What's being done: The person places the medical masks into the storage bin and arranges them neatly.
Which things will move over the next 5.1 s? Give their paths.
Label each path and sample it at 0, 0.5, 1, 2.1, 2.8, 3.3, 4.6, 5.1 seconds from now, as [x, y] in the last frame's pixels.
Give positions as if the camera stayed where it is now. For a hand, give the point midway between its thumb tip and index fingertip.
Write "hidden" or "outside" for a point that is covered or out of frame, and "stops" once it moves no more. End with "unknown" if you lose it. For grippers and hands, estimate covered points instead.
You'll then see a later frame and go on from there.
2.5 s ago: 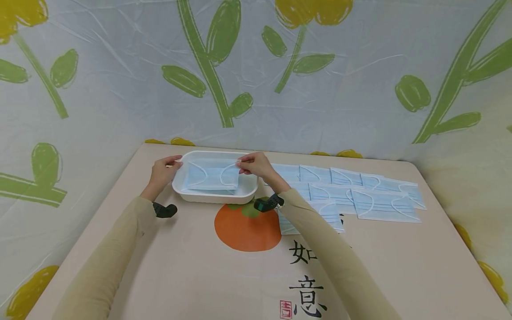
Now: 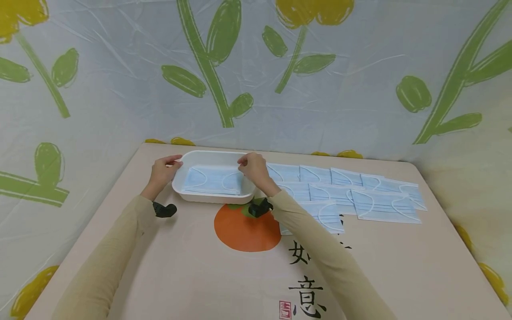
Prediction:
right hand: [247, 165] [251, 163] [262, 163] [296, 180] [329, 186] [340, 194] [343, 205] [342, 208]

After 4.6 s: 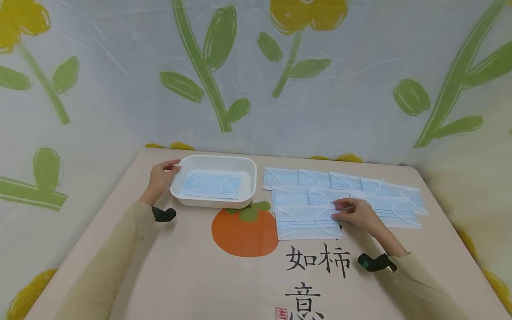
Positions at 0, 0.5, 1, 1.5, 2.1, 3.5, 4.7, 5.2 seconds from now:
light blue medical mask: [308, 222] [307, 224] [306, 223] [307, 222] [305, 218] [287, 198] [255, 180] [238, 176]
right hand: [341, 209] [341, 213] [341, 209] [342, 210] [342, 205] [326, 185] [293, 168] [278, 163]

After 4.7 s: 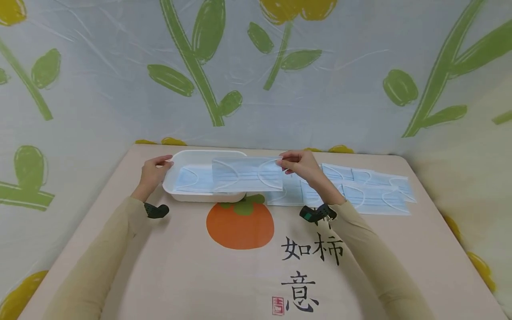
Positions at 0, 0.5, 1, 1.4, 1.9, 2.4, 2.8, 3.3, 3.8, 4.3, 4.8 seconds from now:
light blue medical mask: [248, 174] [232, 171] [219, 168] [212, 170] [205, 171] [202, 174] [202, 177] [203, 178] stops
right hand: [286, 161] [271, 156] [257, 154] [248, 156] [239, 157] [234, 160] [233, 163] [235, 165] [237, 163] [248, 162] [277, 157]

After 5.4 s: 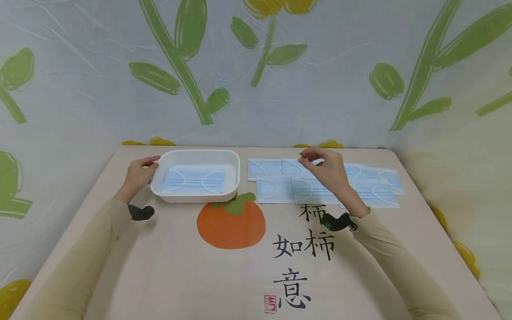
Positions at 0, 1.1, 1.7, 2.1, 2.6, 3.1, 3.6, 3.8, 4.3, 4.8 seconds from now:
right hand: [309, 158] [358, 182] [384, 182] [394, 178] [391, 181] [391, 184] [394, 183] [396, 184] [395, 181] [398, 177]

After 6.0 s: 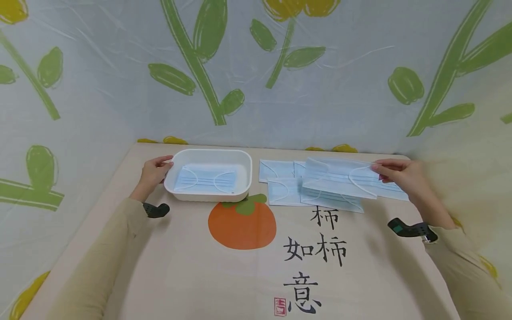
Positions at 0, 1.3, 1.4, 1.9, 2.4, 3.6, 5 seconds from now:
light blue medical mask: [341, 177] [279, 164] [275, 164] [255, 166] [241, 164] [210, 169] [203, 179]
right hand: [381, 166] [318, 150] [314, 150] [293, 151] [277, 151] [243, 155] [232, 163]

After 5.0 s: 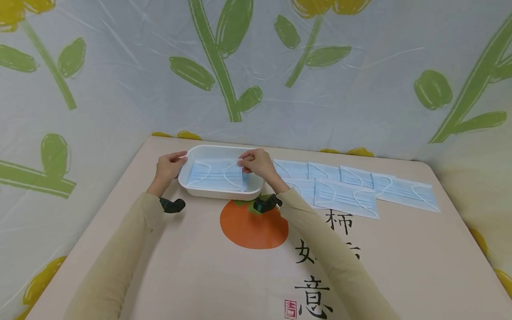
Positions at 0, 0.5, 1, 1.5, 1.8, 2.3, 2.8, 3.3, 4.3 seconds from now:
right hand: [247, 161] [250, 163] [252, 161] [258, 156] [267, 154] [300, 156] [343, 162] [367, 175] [384, 188]

